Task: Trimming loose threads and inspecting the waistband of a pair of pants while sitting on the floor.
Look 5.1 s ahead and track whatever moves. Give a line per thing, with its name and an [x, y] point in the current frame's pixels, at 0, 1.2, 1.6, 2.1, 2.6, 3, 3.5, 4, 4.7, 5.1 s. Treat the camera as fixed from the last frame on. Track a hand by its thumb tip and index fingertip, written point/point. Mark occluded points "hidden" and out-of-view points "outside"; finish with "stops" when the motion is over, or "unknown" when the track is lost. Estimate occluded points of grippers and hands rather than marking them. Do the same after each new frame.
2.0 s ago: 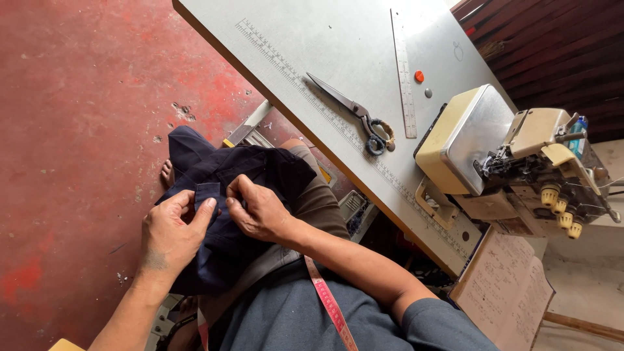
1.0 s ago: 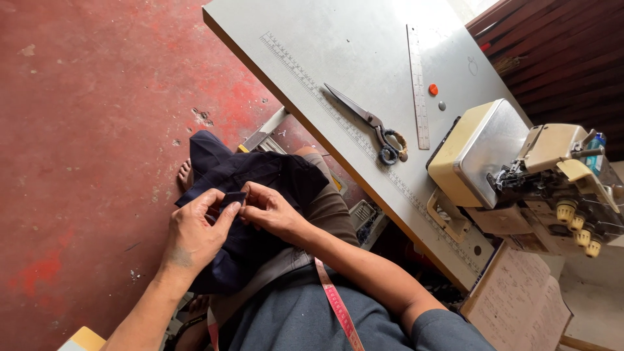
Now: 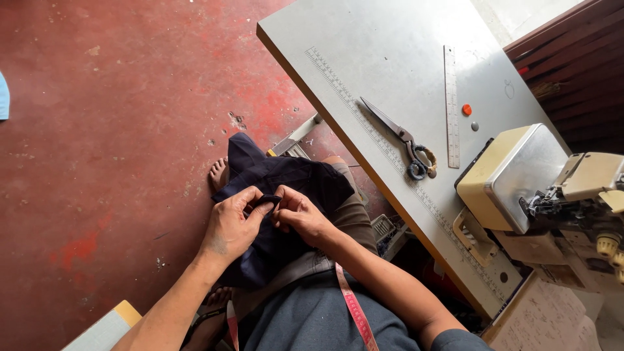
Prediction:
dark navy pants: [276, 200] [275, 197] [276, 198] [276, 200] [275, 194] [276, 182] stops
left hand: [270, 205]/[265, 211] [272, 202]/[267, 208] [276, 216]/[267, 200] [272, 211]/[267, 201] [268, 206]/[266, 209] [271, 178]/[265, 194] [268, 172]/[268, 190] [280, 183]/[268, 185] [270, 166]/[264, 175] [274, 180]/[265, 180]
right hand: [274, 215]/[272, 209] [281, 200]/[279, 203] [280, 195]/[282, 199] [281, 192]/[283, 197] [278, 191]/[281, 195] [287, 165]/[288, 172] [288, 166]/[287, 172] [283, 172]/[285, 177] [278, 186]/[280, 184] [283, 177]/[280, 176]

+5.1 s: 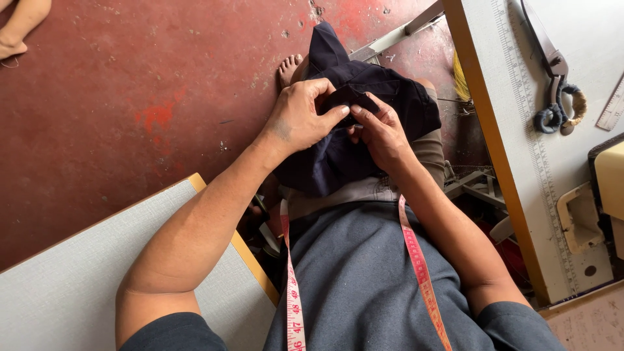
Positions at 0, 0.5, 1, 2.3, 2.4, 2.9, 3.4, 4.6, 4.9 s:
left hand: [345, 109]/[335, 108] [336, 100]/[328, 109] [339, 104]/[326, 104] [346, 93]/[339, 94] [351, 92]/[343, 93] [340, 103]/[340, 103] [344, 104]/[345, 88] [342, 108]/[336, 114] [341, 106]/[337, 112]
right hand: [354, 108]/[351, 107] [355, 111]/[351, 115] [352, 105]/[347, 118] [356, 110]/[358, 108] [359, 109]/[362, 107] [360, 102]/[364, 90] [352, 107]/[351, 109] [348, 115]/[354, 109] [364, 109]/[364, 113]

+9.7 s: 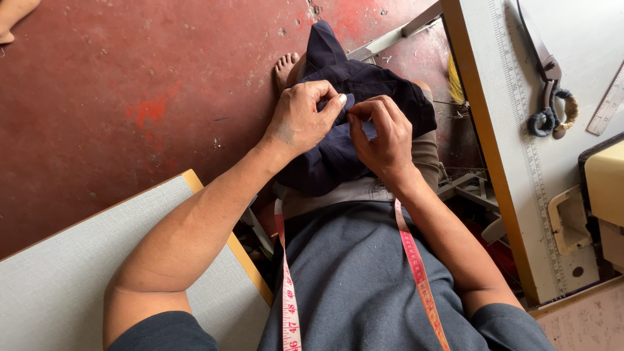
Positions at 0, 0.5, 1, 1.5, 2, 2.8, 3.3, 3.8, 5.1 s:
left hand: [340, 96]/[339, 110] [341, 98]/[341, 113] [341, 100]/[340, 114] [340, 98]/[341, 110] [341, 101]/[347, 109] [344, 100]/[348, 101] [343, 97]/[351, 90] [341, 98]/[343, 91] [340, 107]/[339, 109]
right hand: [352, 110]/[351, 111] [361, 115]/[364, 117] [351, 112]/[352, 114] [362, 117]/[362, 122] [343, 116]/[342, 118] [349, 121]/[348, 118] [344, 118]/[343, 120] [358, 125]/[361, 123] [359, 108]/[357, 110]

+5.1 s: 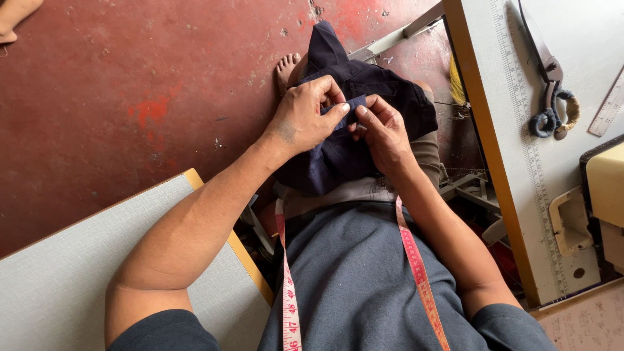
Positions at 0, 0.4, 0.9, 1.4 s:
left hand: [341, 106]/[340, 108] [350, 103]/[345, 99] [343, 119]/[339, 116] [344, 120]/[336, 120]

